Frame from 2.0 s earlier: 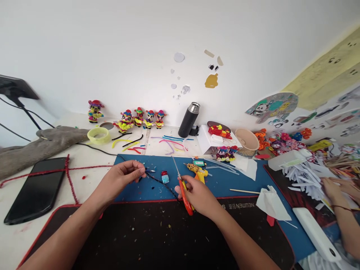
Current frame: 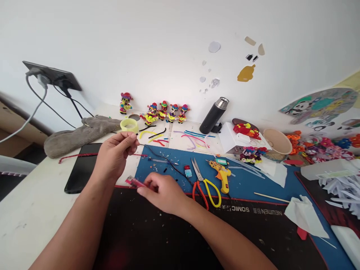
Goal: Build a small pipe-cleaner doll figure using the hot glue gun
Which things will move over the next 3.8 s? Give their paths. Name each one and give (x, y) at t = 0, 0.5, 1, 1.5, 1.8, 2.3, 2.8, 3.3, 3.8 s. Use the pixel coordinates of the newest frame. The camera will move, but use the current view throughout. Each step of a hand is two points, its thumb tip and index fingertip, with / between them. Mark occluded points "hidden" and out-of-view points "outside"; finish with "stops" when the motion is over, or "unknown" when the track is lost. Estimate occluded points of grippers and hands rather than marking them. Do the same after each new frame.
pink lighter: (137, 184) (172, 178) (189, 174) (188, 164) (195, 164) (201, 164) stops
small black pipe-cleaner piece: (137, 134) (176, 154) (197, 156) (182, 149) (182, 151) (195, 168) (193, 167) stops
left hand: (138, 136)/(136, 138) (179, 153)/(174, 157) (200, 155)/(192, 159) (185, 149)/(180, 153) (184, 152)/(180, 156) (199, 167)/(192, 170) (197, 166)/(190, 169) stops
right hand: (137, 191)/(144, 190) (171, 182)/(173, 186) (175, 176)/(175, 178) (187, 164)/(182, 169) (193, 165)/(192, 169) (197, 165)/(197, 168) stops

